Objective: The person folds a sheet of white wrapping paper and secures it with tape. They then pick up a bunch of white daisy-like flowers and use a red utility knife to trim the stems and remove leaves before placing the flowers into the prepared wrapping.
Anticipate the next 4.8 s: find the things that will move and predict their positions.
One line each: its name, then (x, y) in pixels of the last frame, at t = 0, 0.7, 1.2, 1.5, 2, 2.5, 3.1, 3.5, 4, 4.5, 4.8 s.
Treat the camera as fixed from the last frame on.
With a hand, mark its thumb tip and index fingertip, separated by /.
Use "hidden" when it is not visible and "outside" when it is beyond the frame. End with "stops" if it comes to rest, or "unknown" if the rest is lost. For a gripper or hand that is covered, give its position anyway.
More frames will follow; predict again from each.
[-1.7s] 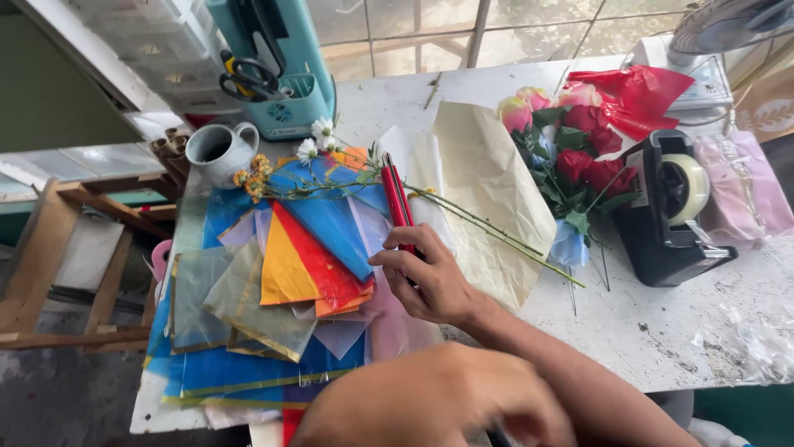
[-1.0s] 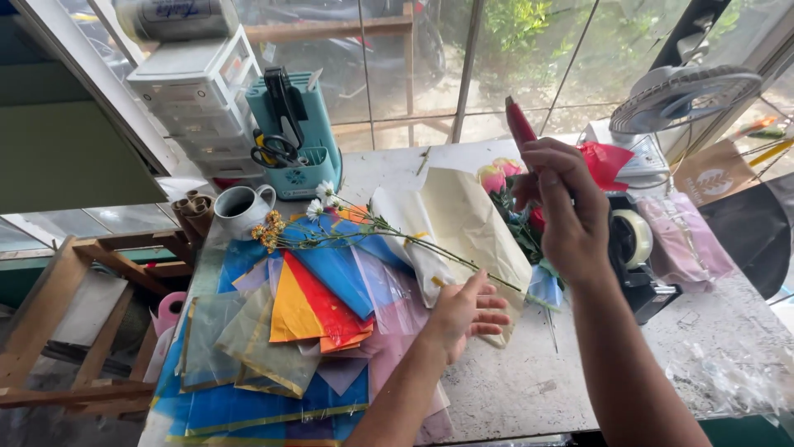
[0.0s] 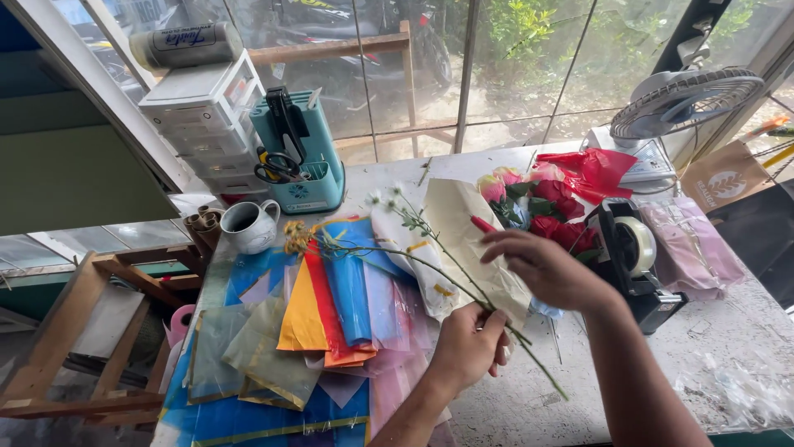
red utility knife: (489, 230) (481, 251) (502, 232) (508, 228) (487, 240) (500, 228) (587, 225) (594, 227) (458, 225) (462, 234) (475, 227)
white daisy stem: (457, 264) (459, 267) (486, 227) (499, 225) (463, 233) (429, 221) (381, 221) (371, 234) (385, 240) stops
orange dried flower stem: (403, 255) (396, 284) (417, 257) (433, 262) (429, 271) stops
left hand: (506, 314)/(506, 335) (492, 350)/(502, 369) (512, 363)/(513, 383) (507, 352)/(487, 370) (466, 270)/(448, 272) (438, 227)/(446, 236) (386, 217)/(395, 224) (390, 222)/(392, 226) (412, 226)/(412, 229) (408, 224)/(412, 230) (406, 223)/(411, 229)
right hand: (507, 259)/(484, 266) (469, 284)/(478, 293) (496, 265)/(498, 275) (510, 261)/(511, 273) (494, 276)/(488, 286) (508, 266)/(491, 252) (563, 247)/(568, 223) (589, 238)/(575, 215) (464, 256)/(460, 229) (469, 271)/(459, 255) (474, 262)/(469, 271)

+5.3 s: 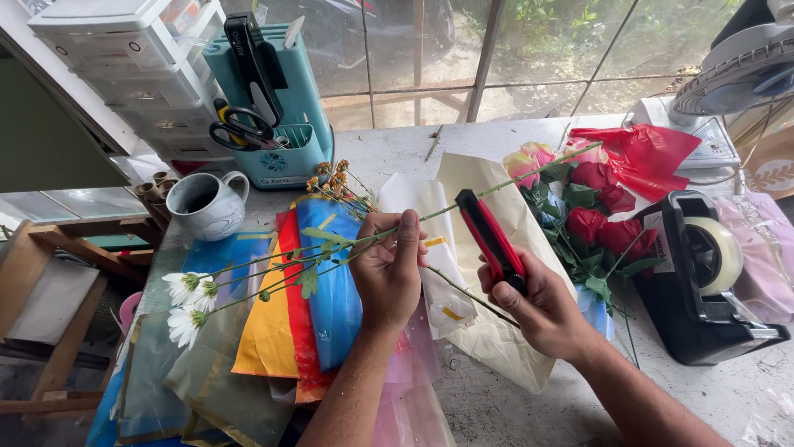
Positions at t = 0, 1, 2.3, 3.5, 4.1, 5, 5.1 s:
red utility knife: (491, 241) (511, 235) (488, 244) (512, 248) (513, 251) (500, 257) (498, 257)
white daisy stem: (378, 236) (382, 238) (386, 256) (471, 275) (483, 288) (448, 261) (449, 260)
left hand: (413, 219)/(417, 225) (416, 220)/(418, 226) (428, 225)/(428, 224) (495, 257)/(486, 249) (491, 267)/(497, 259) (454, 240)/(455, 250) (456, 241)/(456, 251)
right hand: (496, 283)/(484, 263) (535, 274)/(507, 286) (494, 272)/(500, 253) (516, 267)/(505, 266) (516, 270)/(508, 260) (503, 275)/(498, 266) (503, 275)/(497, 266)

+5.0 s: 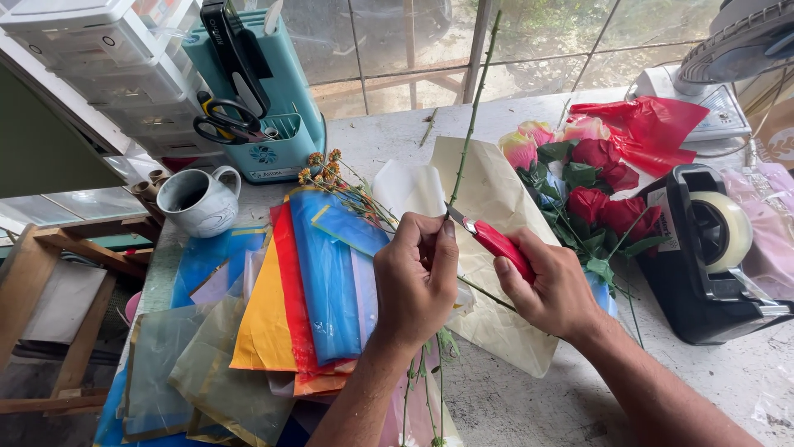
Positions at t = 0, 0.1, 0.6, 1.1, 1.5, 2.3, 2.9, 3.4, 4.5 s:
red utility knife: (496, 242) (495, 241) (549, 198) (509, 236) (500, 240) (500, 242) (498, 242) (500, 244) (496, 250)
white daisy stem: (440, 248) (442, 248) (463, 366) (445, 343) (440, 338) (435, 321) (438, 321) (433, 320) (428, 320)
left hand: (446, 227)/(448, 237) (448, 227)/(449, 238) (494, 251)/(491, 263) (451, 222)/(465, 226) (458, 229)/(471, 228) (454, 229)/(460, 221) (460, 229)/(458, 234) (454, 229)/(450, 234) (442, 240)/(447, 247)
right hand: (500, 260)/(495, 252) (499, 260)/(494, 251) (550, 221)/(549, 221) (513, 251)/(497, 247) (504, 255)/(493, 246) (502, 256)/(492, 248) (502, 258)/(494, 245) (503, 257)/(492, 245) (499, 266)/(498, 262)

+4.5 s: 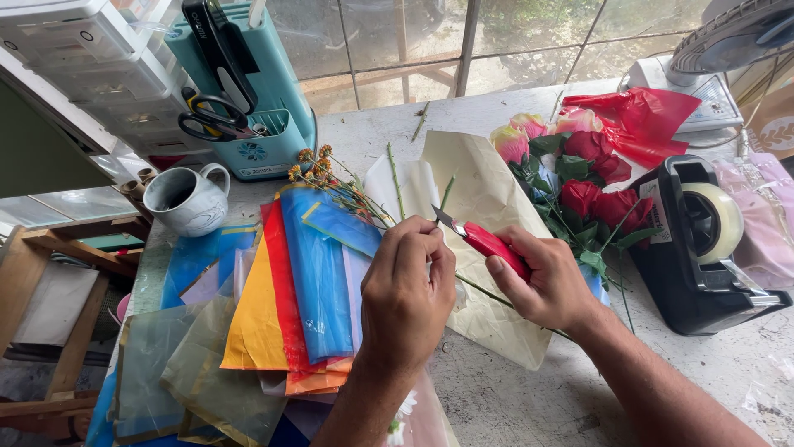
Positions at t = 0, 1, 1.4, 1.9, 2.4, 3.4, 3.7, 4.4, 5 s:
red utility knife: (489, 245) (494, 240) (491, 238) (496, 227) (490, 243) (487, 246) (489, 247) (488, 227) (482, 246)
white daisy stem: (419, 317) (428, 326) (422, 327) (419, 320) (418, 316) (423, 310) (426, 309) (424, 329) (418, 333)
left hand: (433, 235)/(438, 242) (448, 234)/(442, 239) (445, 232)/(427, 257) (437, 223)/(416, 238) (441, 225)/(419, 219) (436, 239)/(436, 252) (439, 243)/(442, 252) (431, 230)/(422, 242) (435, 232)/(423, 246)
right hand: (492, 261)/(491, 257) (500, 255)/(492, 252) (496, 251)/(490, 252) (501, 241)/(491, 244) (498, 258)/(487, 249) (495, 264)/(485, 249) (493, 265)/(490, 251) (492, 239)/(487, 243) (487, 259)/(479, 250)

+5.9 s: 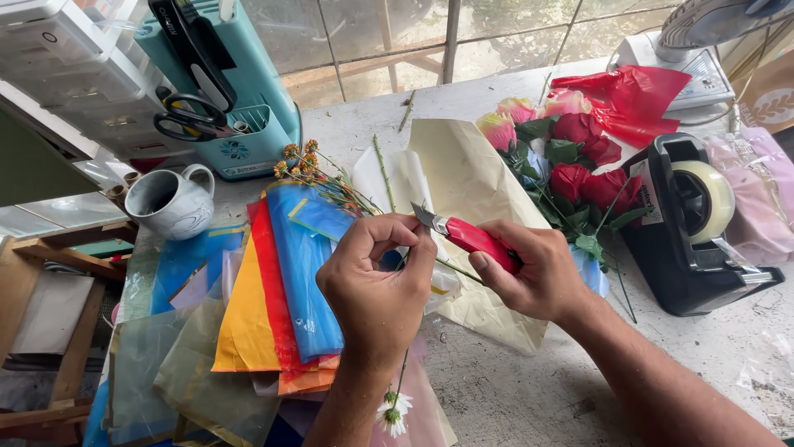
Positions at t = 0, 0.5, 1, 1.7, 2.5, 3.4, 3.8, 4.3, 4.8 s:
red utility knife: (471, 238) (493, 206) (476, 236) (472, 236) (475, 268) (628, 153) (540, 219) (522, 229) (567, 201)
white daisy stem: (407, 335) (410, 336) (407, 337) (405, 339) (429, 304) (556, 206) (486, 267) (393, 184) (519, 124)
left hand: (420, 227)/(412, 247) (420, 226)/(413, 252) (418, 226)/(410, 250) (416, 229)/(413, 256) (391, 203)/(372, 210) (405, 238)/(415, 216) (464, 237)/(462, 200) (422, 216)/(439, 241) (416, 209)/(376, 187)
right hand: (477, 253)/(469, 240) (493, 222)/(487, 221) (479, 250)/(472, 242) (476, 249)/(468, 240) (440, 310)/(458, 311) (570, 193)/(553, 156) (519, 262)/(473, 228) (474, 264)/(501, 255) (512, 207)/(519, 213)

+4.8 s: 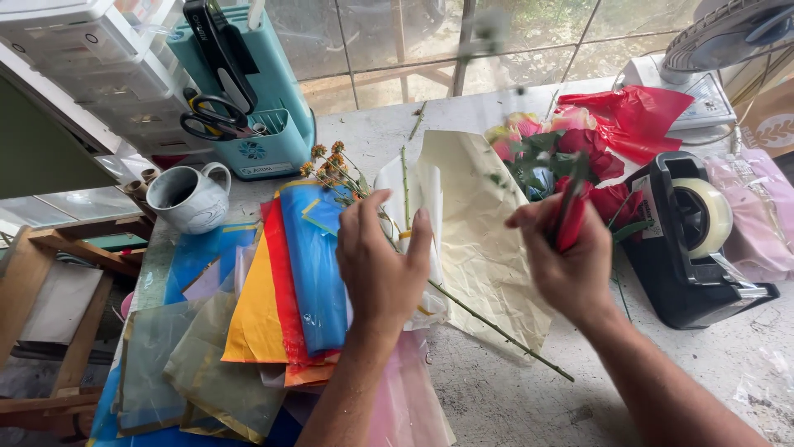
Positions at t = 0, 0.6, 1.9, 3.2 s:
red utility knife: (571, 211) (558, 195) (600, 227) (378, 111)
white daisy stem: (527, 137) (554, 151) (553, 164) (553, 164)
orange dried flower stem: (428, 281) (416, 274) (366, 235) (403, 269)
left hand: (426, 213)/(388, 190) (385, 222)/(366, 193) (379, 206)/(376, 242) (436, 250)/(396, 274)
right hand: (518, 215)/(525, 221) (544, 194)/(556, 184) (623, 255)/(597, 254) (400, 147)/(399, 141)

